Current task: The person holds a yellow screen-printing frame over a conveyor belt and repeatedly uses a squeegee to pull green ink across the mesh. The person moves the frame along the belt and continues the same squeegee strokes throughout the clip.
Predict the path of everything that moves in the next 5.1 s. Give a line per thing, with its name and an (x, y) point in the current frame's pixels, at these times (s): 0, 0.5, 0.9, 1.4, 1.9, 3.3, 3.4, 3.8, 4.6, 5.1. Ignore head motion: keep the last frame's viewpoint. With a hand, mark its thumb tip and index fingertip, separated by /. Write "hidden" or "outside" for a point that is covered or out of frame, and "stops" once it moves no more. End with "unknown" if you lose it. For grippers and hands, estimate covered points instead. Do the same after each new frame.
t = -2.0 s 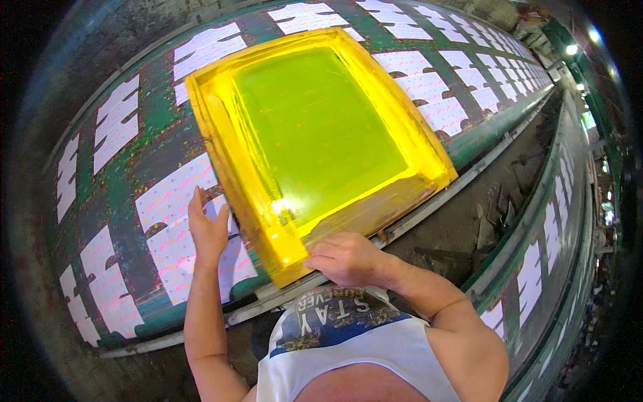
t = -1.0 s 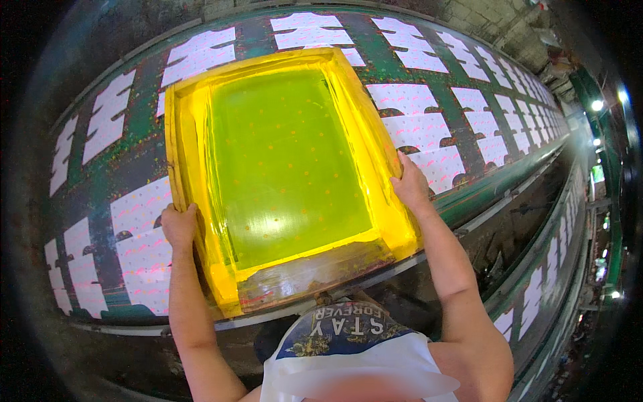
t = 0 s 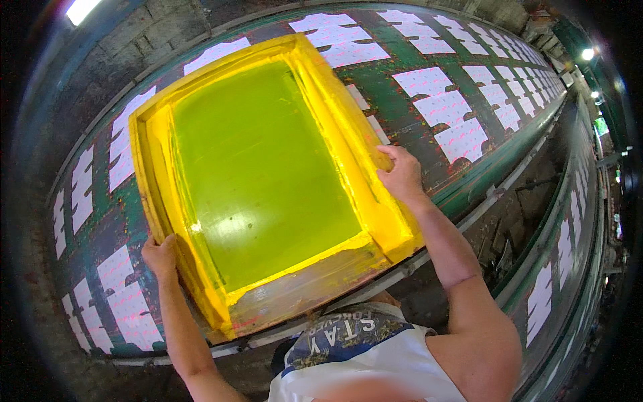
yellow screen-printing frame: (263, 179) (334, 152) (344, 151) (344, 157) (332, 165) (328, 157) (329, 150) (324, 146) (326, 161) (361, 161)
wooden squeegee: (306, 288) (372, 265) (379, 260) (375, 260) (382, 254) (397, 240) (389, 237) (389, 237) (389, 237) (395, 255)
left hand: (170, 236)/(166, 233) (227, 221)/(217, 221) (237, 216)/(228, 218) (238, 218)/(229, 225) (228, 191)/(220, 184) (238, 176)/(226, 169) (235, 169)/(225, 165) (227, 170)/(221, 166) (229, 178)/(216, 173) (242, 196)/(231, 189)
right hand: (382, 168)/(382, 146) (430, 158)/(430, 137) (433, 154)/(434, 134) (430, 157)/(431, 135) (408, 256)/(395, 250) (415, 262)/(407, 253) (427, 277)/(425, 266) (420, 300)/(419, 288) (431, 289)/(428, 283) (452, 177)/(454, 155)

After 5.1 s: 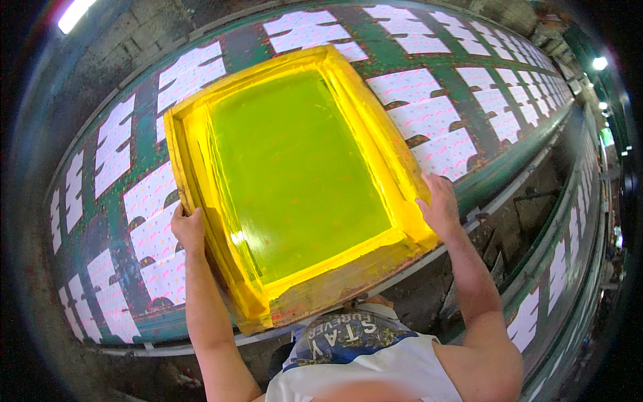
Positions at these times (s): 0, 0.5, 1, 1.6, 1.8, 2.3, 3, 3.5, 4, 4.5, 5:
yellow screen-printing frame: (296, 183) (295, 179) (294, 177) (294, 185) (293, 185) (291, 184) (291, 187) (293, 181) (287, 185) (288, 183) (279, 174)
wooden squeegee: (344, 281) (343, 289) (345, 288) (346, 289) (350, 282) (350, 282) (337, 287) (338, 285) (332, 284) (333, 285) (305, 257)
left hand: (196, 209)/(188, 201) (193, 214)/(187, 202) (192, 215)/(188, 206) (194, 208)/(190, 201) (198, 206)/(191, 197) (201, 201)/(194, 195) (196, 224)/(190, 216) (190, 225)/(185, 214) (195, 219)/(188, 216) (188, 189)/(183, 188) (190, 188)/(185, 190)
right hand: (422, 198)/(425, 173) (414, 191)/(419, 162) (412, 192)/(417, 162) (362, 294)/(345, 285) (348, 285)/(334, 275) (347, 285)/(332, 276) (415, 195)/(418, 165) (412, 195)/(416, 166) (393, 224)/(388, 194) (344, 295)/(324, 279) (312, 262)/(298, 251)

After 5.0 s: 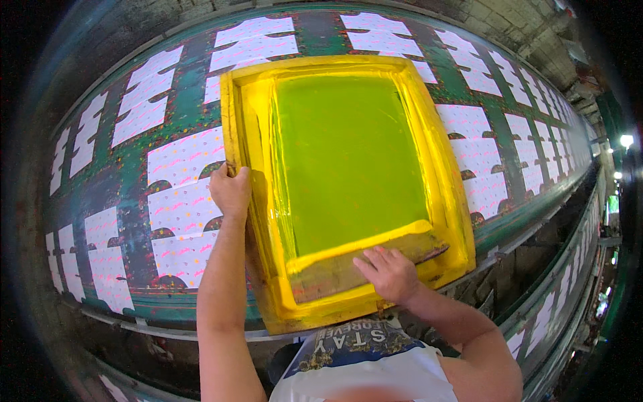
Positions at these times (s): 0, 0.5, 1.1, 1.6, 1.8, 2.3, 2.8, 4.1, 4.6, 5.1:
yellow screen-printing frame: (345, 176) (342, 178) (339, 181) (348, 187) (351, 187) (351, 180) (361, 182) (437, 162) (469, 159) (468, 162)
wooden squeegee: (369, 267) (343, 94) (344, 84) (368, 209) (375, 256) (380, 287) (376, 289) (461, 257) (491, 244) (489, 243)
left hand: (243, 167)/(233, 167) (237, 163)/(229, 174) (235, 164)/(227, 178) (239, 152)/(227, 157) (245, 163)/(225, 152) (240, 181)/(222, 195) (232, 186)/(215, 201) (314, 174)/(304, 173) (389, 170)/(378, 178) (387, 170)/(378, 177)
right hand: (371, 272)/(360, 260) (350, 97)/(333, 90) (348, 85)/(335, 81) (374, 211)/(358, 207) (380, 259)/(365, 253) (370, 311)/(368, 288) (448, 215)/(459, 190) (499, 188)/(506, 169) (514, 188)/(520, 170) (513, 188)/(519, 170)

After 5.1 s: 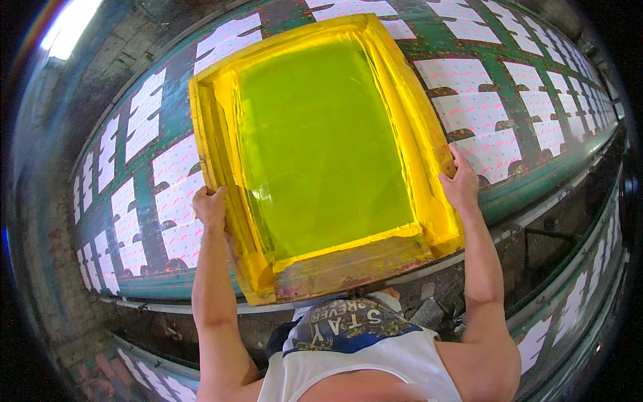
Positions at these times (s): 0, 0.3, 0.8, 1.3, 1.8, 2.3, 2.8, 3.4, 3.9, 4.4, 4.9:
yellow screen-printing frame: (321, 156) (326, 161) (311, 161) (302, 168) (315, 170) (325, 166) (320, 159) (311, 155) (315, 158) (325, 164) (329, 162)
wooden squeegee: (352, 267) (352, 268) (358, 256) (357, 267) (353, 276) (357, 271) (338, 204) (299, 70) (302, 68) (335, 173) (353, 258)
left hand: (222, 188)/(215, 196) (230, 188)/(221, 195) (237, 183)/(231, 184) (240, 179)/(233, 180) (231, 182)/(223, 183) (226, 184)/(218, 191) (230, 186)/(223, 192) (222, 180)/(221, 194) (224, 181)/(222, 196) (228, 172)/(223, 184) (230, 173)/(218, 174)
right hand: (443, 176)/(453, 145) (416, 228)/(415, 196) (363, 262)/(346, 251) (367, 269)/(348, 259) (350, 282)/(342, 268) (347, 282)/(340, 268) (334, 211)/(325, 199) (303, 66)/(288, 67) (305, 63)/(294, 63) (337, 177)/(324, 174) (347, 271)/(343, 252)

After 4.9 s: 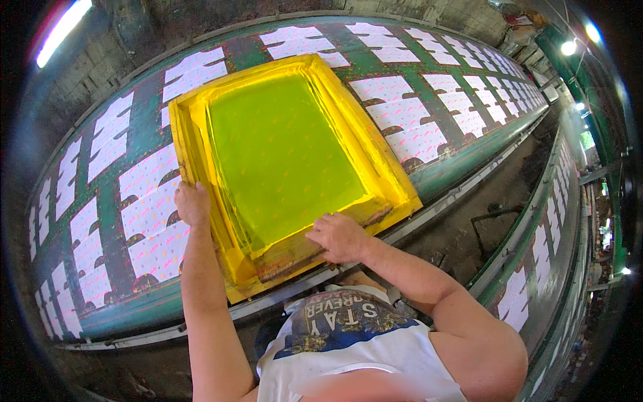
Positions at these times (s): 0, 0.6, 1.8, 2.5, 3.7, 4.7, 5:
yellow screen-printing frame: (286, 169) (280, 167) (322, 138) (390, 120) (392, 130) (392, 127) (389, 126)
wooden squeegee: (323, 241) (327, 243) (365, 220) (434, 186) (433, 185) (402, 118) (383, 84)
left hand: (198, 184)/(185, 186) (189, 187)/(179, 204) (208, 175)/(201, 182) (321, 138)/(307, 145) (330, 135)/(316, 138) (331, 132)/(319, 137) (330, 133)/(324, 145)
right hand: (320, 255)/(313, 237) (381, 186)/(380, 167) (407, 139)/(405, 119) (453, 134)/(452, 118) (445, 179)/(435, 174) (405, 123)/(395, 118) (379, 90)/(368, 86)

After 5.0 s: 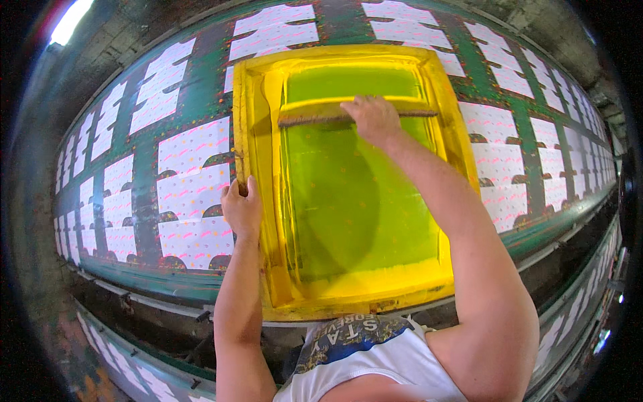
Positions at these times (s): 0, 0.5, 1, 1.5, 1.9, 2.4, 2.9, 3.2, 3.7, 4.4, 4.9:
yellow screen-printing frame: (357, 176) (354, 172) (358, 177) (361, 186) (366, 176) (372, 181) (366, 180) (371, 179) (433, 167) (487, 163) (485, 171)
wooden squeegee: (359, 113) (352, 66) (363, 119) (379, 247) (375, 286) (368, 286) (374, 291) (373, 294) (434, 277) (491, 256) (490, 258)
left hand: (251, 179)/(245, 190) (248, 182)/(244, 193) (249, 176)/(244, 187) (257, 172)/(239, 162) (256, 172)/(239, 178) (244, 175)/(228, 189) (249, 184)/(233, 188) (242, 187)/(228, 191) (296, 169)/(283, 171) (404, 168)/(384, 170) (404, 171)/(378, 166)
right hand: (361, 117)/(346, 107) (357, 67)/(342, 60) (369, 123)/(358, 119) (386, 250)/(370, 243) (365, 298)/(366, 280) (456, 244)/(466, 225) (461, 214)/(475, 187) (467, 215)/(478, 188) (508, 201)/(515, 179) (536, 198)/(541, 179) (535, 202)/(541, 184)

